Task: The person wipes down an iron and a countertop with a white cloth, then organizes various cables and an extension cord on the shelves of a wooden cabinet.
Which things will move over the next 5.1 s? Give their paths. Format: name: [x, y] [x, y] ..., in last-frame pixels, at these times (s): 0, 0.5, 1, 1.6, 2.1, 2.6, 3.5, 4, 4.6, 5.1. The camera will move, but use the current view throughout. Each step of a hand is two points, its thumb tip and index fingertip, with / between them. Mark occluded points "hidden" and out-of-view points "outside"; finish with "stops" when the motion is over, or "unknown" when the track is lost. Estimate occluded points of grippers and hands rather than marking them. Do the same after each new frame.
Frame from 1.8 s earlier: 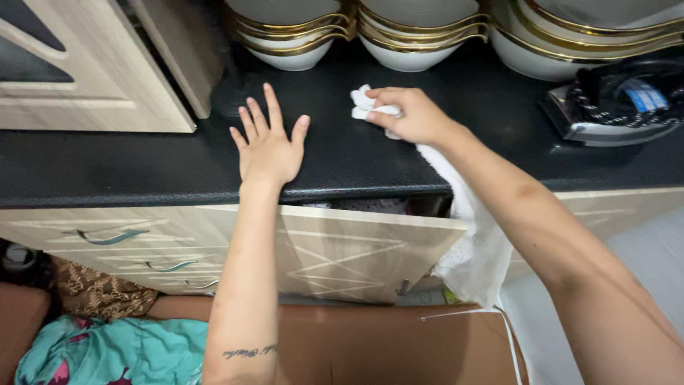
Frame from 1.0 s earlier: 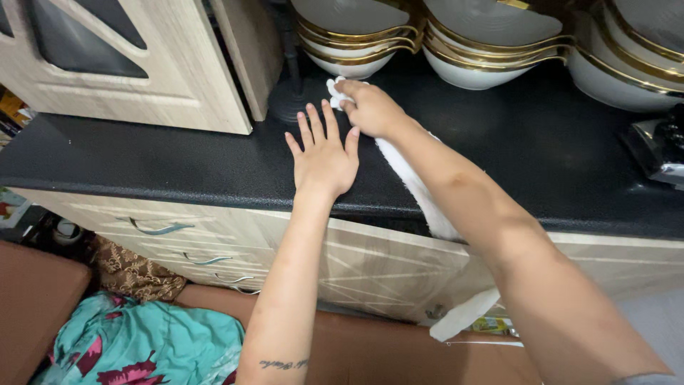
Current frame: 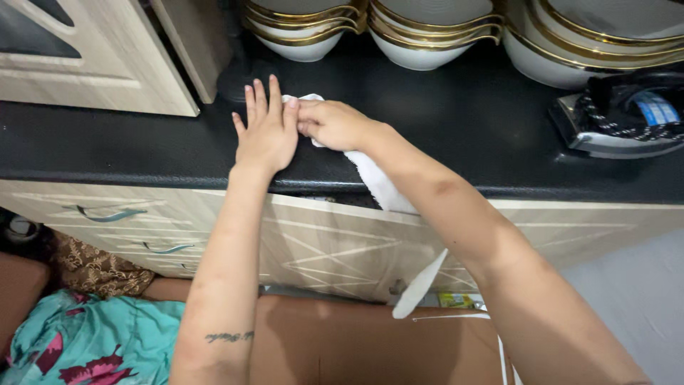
white cloth: [387, 192] [416, 198] [466, 207] [544, 231] [521, 228] [486, 235] [444, 216] [400, 199] [371, 187] [347, 184]
left hand: [294, 103]/[272, 78] [295, 102]/[275, 80] [294, 103]/[271, 80] [293, 102]/[271, 86] [295, 111]/[264, 94] [310, 119]/[279, 94] [320, 129]/[296, 93] [313, 125]/[293, 87] [305, 129]/[279, 79] [247, 105]/[243, 75]
right hand: [296, 129]/[285, 117] [337, 152]/[316, 143] [422, 147]/[402, 133] [503, 141]/[487, 124] [502, 133]/[495, 118] [494, 143]/[489, 126] [420, 151]/[424, 128] [360, 144]/[363, 120] [295, 141]/[299, 113] [255, 138]/[263, 127]

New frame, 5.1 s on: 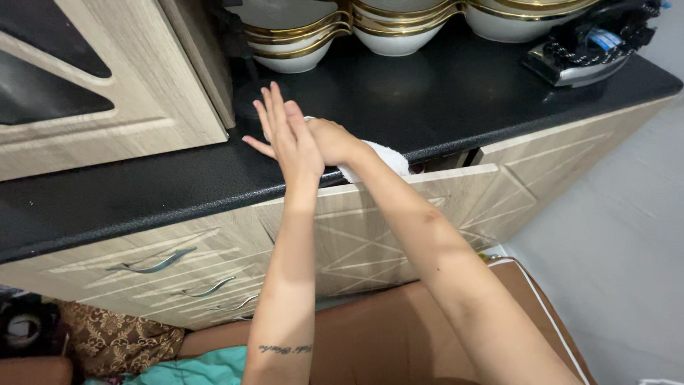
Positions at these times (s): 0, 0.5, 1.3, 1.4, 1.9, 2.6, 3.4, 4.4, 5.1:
white cloth: [385, 160] [383, 157] [458, 152] [458, 153] [454, 151] [426, 141] [353, 159] [351, 162] [337, 181]
left hand: [292, 106]/[274, 84] [271, 110]/[246, 93] [278, 107]/[269, 87] [283, 103]/[277, 89] [246, 122]/[237, 103] [242, 125]/[222, 95] [222, 130]/[208, 92] [243, 126]/[228, 102] [248, 128]/[243, 112]
right hand: [290, 144]/[289, 136] [313, 145]/[298, 145] [439, 104]/[426, 113] [443, 98]/[425, 106] [419, 91]/[417, 76] [348, 114]/[352, 91] [253, 155]/[243, 128] [260, 161]/[248, 162] [300, 169]/[290, 181]

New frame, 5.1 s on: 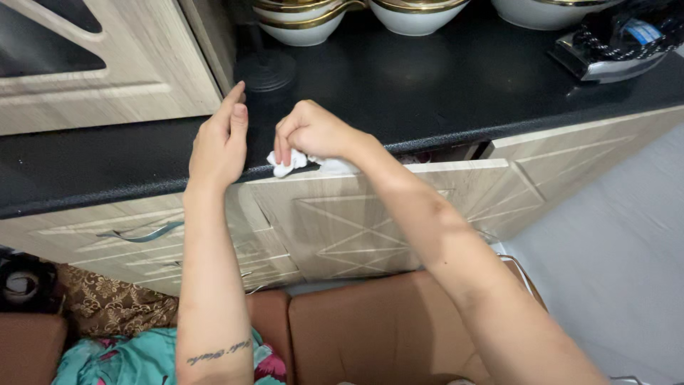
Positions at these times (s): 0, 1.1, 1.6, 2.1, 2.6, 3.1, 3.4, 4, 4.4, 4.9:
white cloth: [333, 166] [443, 155] [482, 152] [519, 156] [547, 162] [553, 161] [552, 160] [590, 126] [597, 123] [594, 113]
left hand: [242, 101]/[240, 83] [348, 86]/[341, 70] [399, 84]/[391, 70] [472, 84]/[457, 69] [469, 84]/[439, 67] [461, 75]/[433, 66] [450, 75]/[424, 71] [435, 77]/[411, 74] [429, 75]/[408, 74] [425, 76]/[405, 75]
right hand: [295, 150]/[284, 162] [417, 125]/[410, 138] [466, 119]/[456, 130] [516, 112]/[504, 123] [564, 91]/[544, 101] [562, 76]/[546, 70] [551, 80]/[543, 67] outside outside outside

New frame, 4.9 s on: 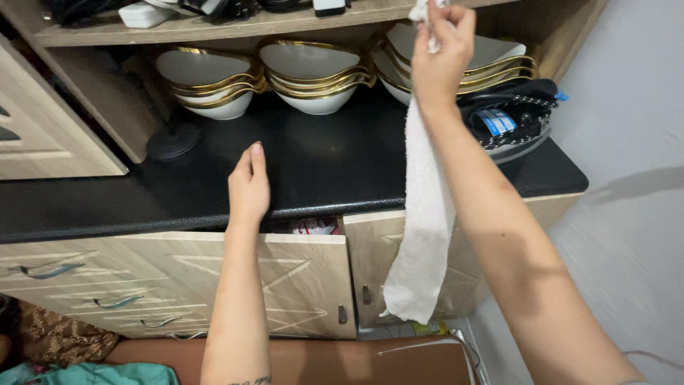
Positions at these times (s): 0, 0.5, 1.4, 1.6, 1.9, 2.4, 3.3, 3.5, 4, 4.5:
white cloth: [425, 187] [377, 200] [305, 151] [289, 109] [278, 67] [298, 93] [310, 93] [310, 87] [301, 34] [303, 81]
left hand: [257, 148]/[258, 145] [271, 151]/[231, 126] [247, 127]/[210, 98] [240, 109]/[216, 77] [232, 86]/[220, 68] [194, 10]/outside [210, 57]/[200, 10] [212, 32]/[216, 16] [318, 69]/[328, 70] [285, 53]/[286, 46]
right hand: [422, 25]/[428, 1] [335, 48]/[335, 23] outside outside outside outside [341, 13]/outside outside outside [416, 41]/[415, 45]

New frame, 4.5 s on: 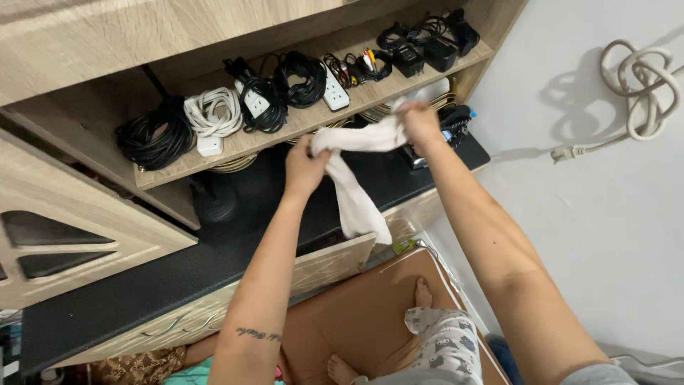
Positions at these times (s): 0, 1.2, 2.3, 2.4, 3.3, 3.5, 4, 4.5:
white cloth: [344, 166] [264, 202] [198, 263] [195, 264] [194, 276] stops
left hand: [329, 151]/[323, 141] [244, 234]/[214, 207] [191, 284]/[154, 254] [190, 273]/[157, 251] [187, 216]/[153, 194] [208, 198]/[176, 173] [266, 155]/[248, 125] [287, 146]/[261, 106]
right hand: [402, 110]/[400, 109] [254, 172]/[246, 177] [214, 223]/[213, 217] [217, 220]/[214, 215] [234, 172]/[226, 161] [249, 159]/[242, 146] [307, 127]/[300, 106] [318, 109]/[313, 82]

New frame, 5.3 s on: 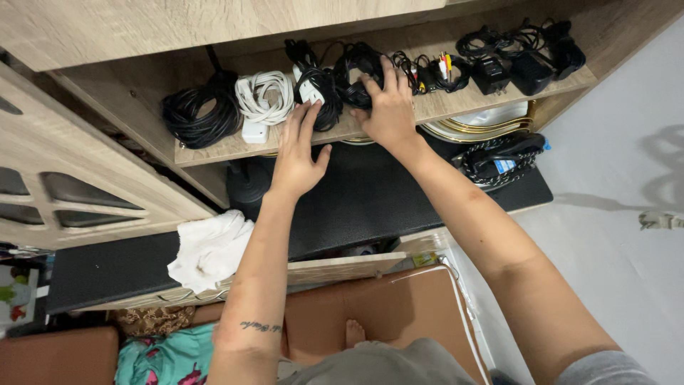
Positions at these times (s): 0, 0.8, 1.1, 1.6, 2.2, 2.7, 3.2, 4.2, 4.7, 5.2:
coiled black extension cord with white socket: [360, 75] [385, 56] [398, 66] [420, 93] [441, 103] [456, 137] [470, 168] [450, 196] [457, 195] [461, 191]
left hand: [328, 149]/[317, 102] [332, 144]/[319, 102] [346, 130]/[330, 96] [397, 129]/[372, 93] [429, 135]/[429, 120] [445, 135]/[456, 133] [468, 171]/[473, 169] [446, 201]/[431, 195] [449, 202]/[423, 186] [450, 210]/[430, 189]
right hand: [356, 116]/[361, 78] [378, 91]/[387, 72] [390, 109]/[404, 91] [414, 137]/[432, 116] [438, 153]/[457, 132] [459, 184]/[495, 144] [491, 192]/[507, 174] [459, 218]/[485, 190] [467, 232]/[481, 200] [475, 228]/[486, 199]

